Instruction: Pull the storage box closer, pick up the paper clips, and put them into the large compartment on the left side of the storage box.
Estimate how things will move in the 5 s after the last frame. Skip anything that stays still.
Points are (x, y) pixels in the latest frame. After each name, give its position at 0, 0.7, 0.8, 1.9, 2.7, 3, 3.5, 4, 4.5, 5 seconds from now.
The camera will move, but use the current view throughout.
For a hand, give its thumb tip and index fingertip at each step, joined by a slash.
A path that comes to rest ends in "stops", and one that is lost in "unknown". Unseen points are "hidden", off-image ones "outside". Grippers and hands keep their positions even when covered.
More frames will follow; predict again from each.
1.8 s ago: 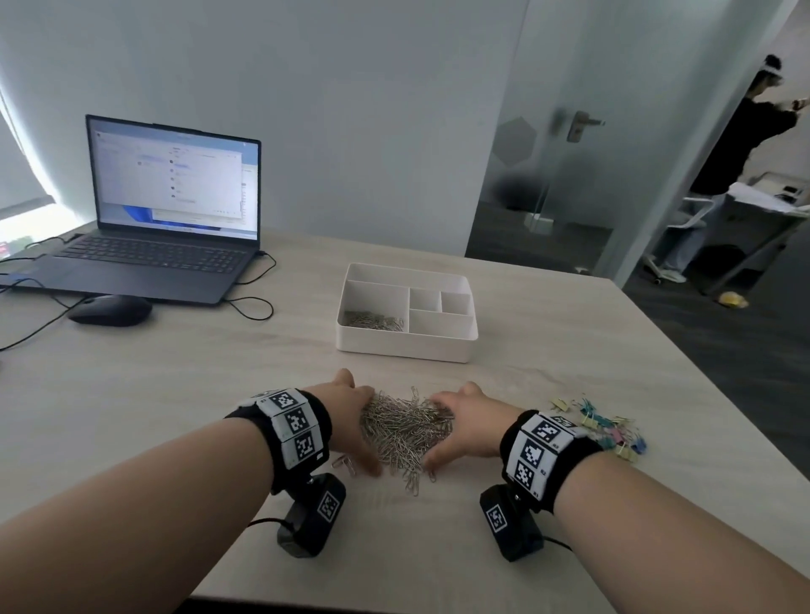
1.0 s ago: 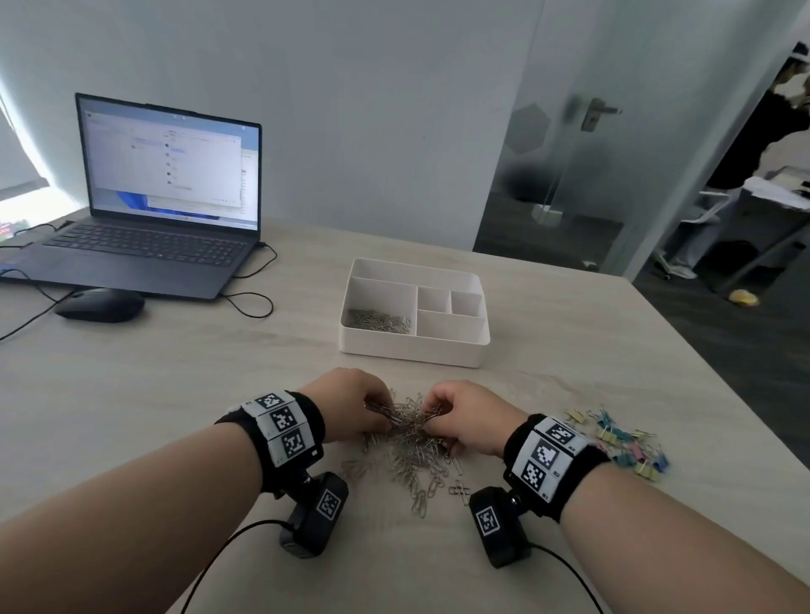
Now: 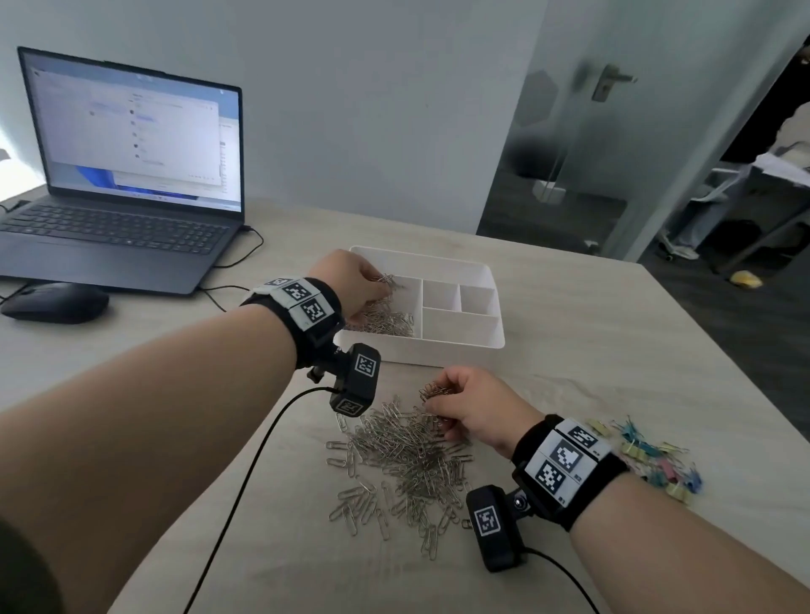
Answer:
pile of silver paper clips: (405, 453) (405, 453) (405, 453) (413, 467) (410, 462) (410, 464) (405, 472) stops
left hand: (393, 286)/(386, 287) (342, 327)/(343, 334) (342, 346)/(343, 353) (405, 488)/(382, 396) (402, 456)/(403, 435) (394, 436)/(392, 426) (377, 332)/(376, 325) (360, 299)/(359, 290) (339, 345)/(339, 354) (351, 359)/(354, 356)
right hand: (425, 407)/(429, 398) (392, 311)/(397, 304) (386, 305)/(391, 300) (426, 504)/(435, 401) (418, 462)/(417, 443) (426, 440)/(425, 420) (437, 423)/(438, 415) (418, 389)/(421, 381) (374, 302)/(378, 294) (454, 355)/(448, 359)

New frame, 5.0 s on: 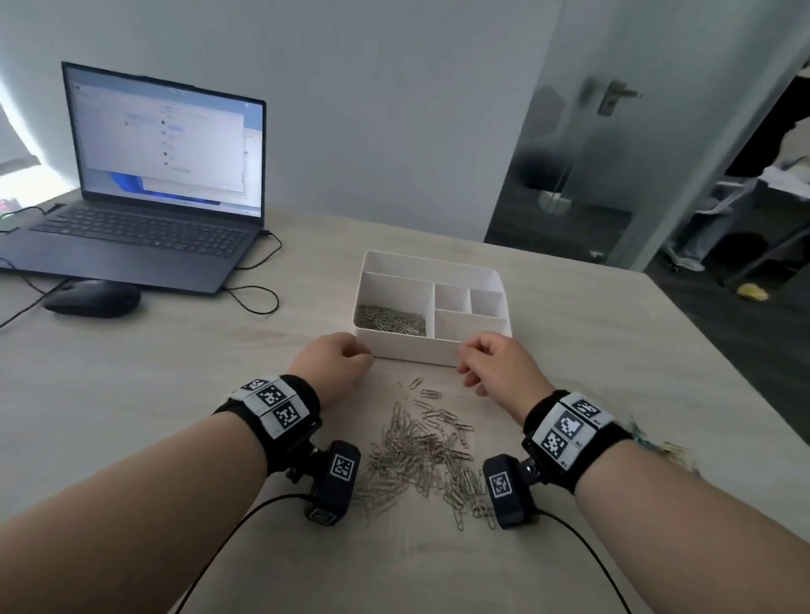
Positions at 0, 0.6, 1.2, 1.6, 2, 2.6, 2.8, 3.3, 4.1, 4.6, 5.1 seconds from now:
white compartment storage box: (432, 308) (430, 298) (423, 298) (429, 315) (438, 330) stops
pile of silver paper clips: (421, 461) (421, 461) (418, 462) (414, 467) (416, 477) (431, 478) (431, 476) (427, 464) (415, 474) stops
left hand: (367, 355)/(370, 352) (368, 309)/(369, 318) (361, 323)/(363, 331) (365, 344)/(368, 352) (358, 365)/(370, 367) (411, 504)/(390, 420) (378, 522)/(395, 432) (413, 468)/(414, 443) (400, 353)/(394, 346) (393, 316)/(388, 311) (382, 370)/(388, 374)
right hand: (465, 352)/(459, 356) (479, 340)/(478, 328) (419, 414)/(404, 367) (426, 468)/(400, 418) (417, 449)/(411, 397) (459, 489)/(458, 430) (469, 530)/(457, 432) (431, 474)/(423, 447) (423, 381)/(422, 371) (399, 331)/(401, 324) (416, 340)/(407, 341)

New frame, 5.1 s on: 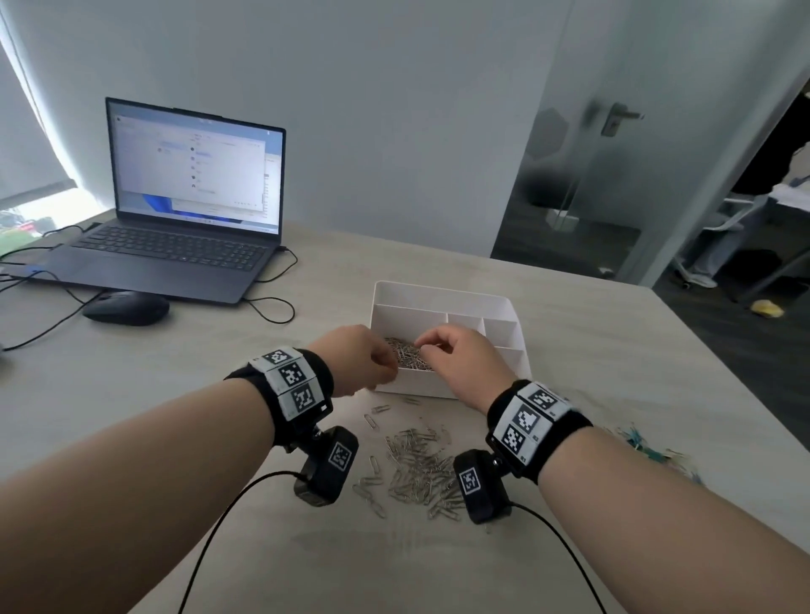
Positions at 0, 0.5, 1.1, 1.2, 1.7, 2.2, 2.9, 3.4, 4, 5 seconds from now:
left hand: (391, 374)/(397, 378) (364, 418)/(361, 408) (370, 439)/(378, 400) (383, 450)/(391, 420) (387, 513)/(394, 430) (421, 468)/(414, 453) (409, 387)/(409, 389) (395, 344)/(401, 342) (384, 426)/(393, 412) (398, 496)/(390, 450)
right hand: (424, 346)/(415, 347) (419, 446)/(400, 401) (435, 474)/(440, 420) (430, 509)/(433, 433) (445, 525)/(440, 426) (426, 481)/(425, 462) (438, 443)/(436, 433) (426, 351)/(432, 348) (424, 398)/(405, 392) (454, 514)/(437, 444)

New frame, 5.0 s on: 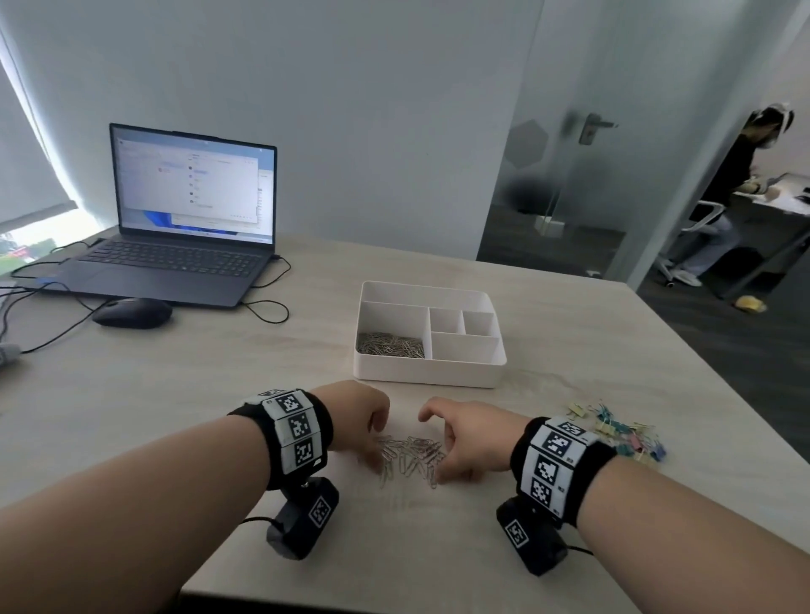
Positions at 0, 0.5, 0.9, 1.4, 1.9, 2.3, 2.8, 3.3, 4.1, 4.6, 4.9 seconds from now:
pile of silver paper clips: (410, 457) (406, 447) (406, 433) (406, 447) (406, 447) (406, 447) (411, 446) (413, 444) (410, 456) stops
left hand: (386, 468)/(379, 429) (403, 456)/(403, 433) (401, 437)/(398, 431) (399, 362)/(392, 362) (380, 359)/(376, 363) (374, 453)/(363, 433) (399, 452)/(405, 412) (403, 424)/(395, 428) (392, 424)/(395, 421) (395, 314)/(395, 315) (395, 338)/(392, 343)
right hand: (437, 481)/(421, 422) (416, 469)/(412, 436) (418, 442)/(415, 435) (437, 434)/(427, 431) (421, 335)/(420, 330) (416, 354)/(416, 352) (426, 469)/(422, 436) (431, 440)/(422, 437) (417, 337)/(414, 334) (439, 401)/(442, 400) (432, 450)/(446, 439)

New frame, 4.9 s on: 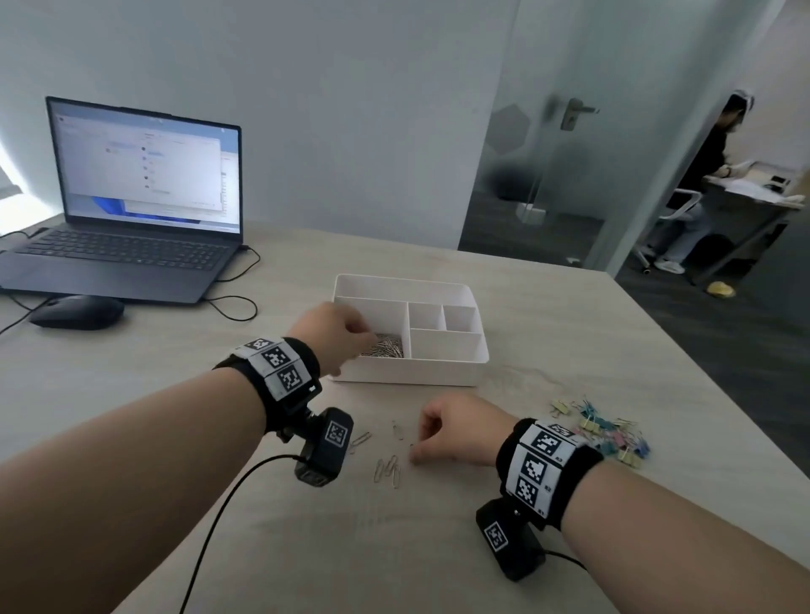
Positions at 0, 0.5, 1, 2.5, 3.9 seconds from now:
pile of silver paper clips: (387, 463) (387, 463) (387, 463) (385, 469) (376, 342)
left hand: (371, 338)/(368, 343) (352, 445)/(351, 426) (360, 436)/(358, 431) (347, 435)/(347, 436) (360, 325)/(360, 331)
right hand: (411, 457)/(426, 444) (411, 449)/(406, 440) (400, 440)/(394, 441) (394, 486)/(373, 452) (390, 324)/(393, 334)

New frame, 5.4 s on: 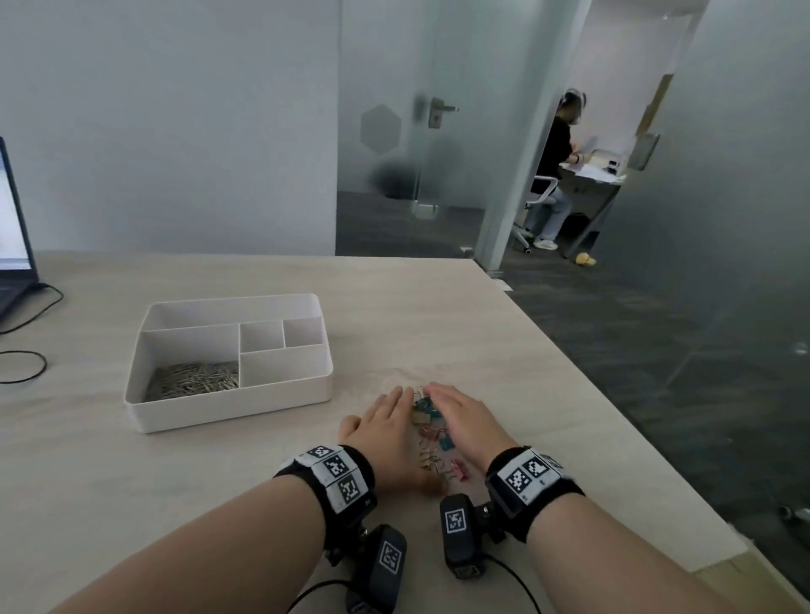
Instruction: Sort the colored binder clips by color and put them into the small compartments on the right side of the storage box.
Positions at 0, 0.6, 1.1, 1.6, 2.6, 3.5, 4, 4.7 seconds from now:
bunch of colored binder clips: (433, 437) (271, 463) (263, 469) (264, 463) (270, 355) (273, 462) (266, 450) (264, 392)
left hand: (447, 479)/(409, 380) (299, 480)/(290, 404) (271, 501)/(263, 407) (259, 474)/(264, 447) (268, 337)/(264, 340) (275, 476)/(270, 418) (285, 465)/(276, 433) (262, 410)/(250, 392)
right hand: (433, 388)/(419, 383) (281, 411)/(272, 423) (277, 496)/(298, 409) (285, 481)/(287, 457) (307, 348)/(309, 346) (303, 500)/(287, 407) (289, 479)/(284, 442) (304, 386)/(311, 380)

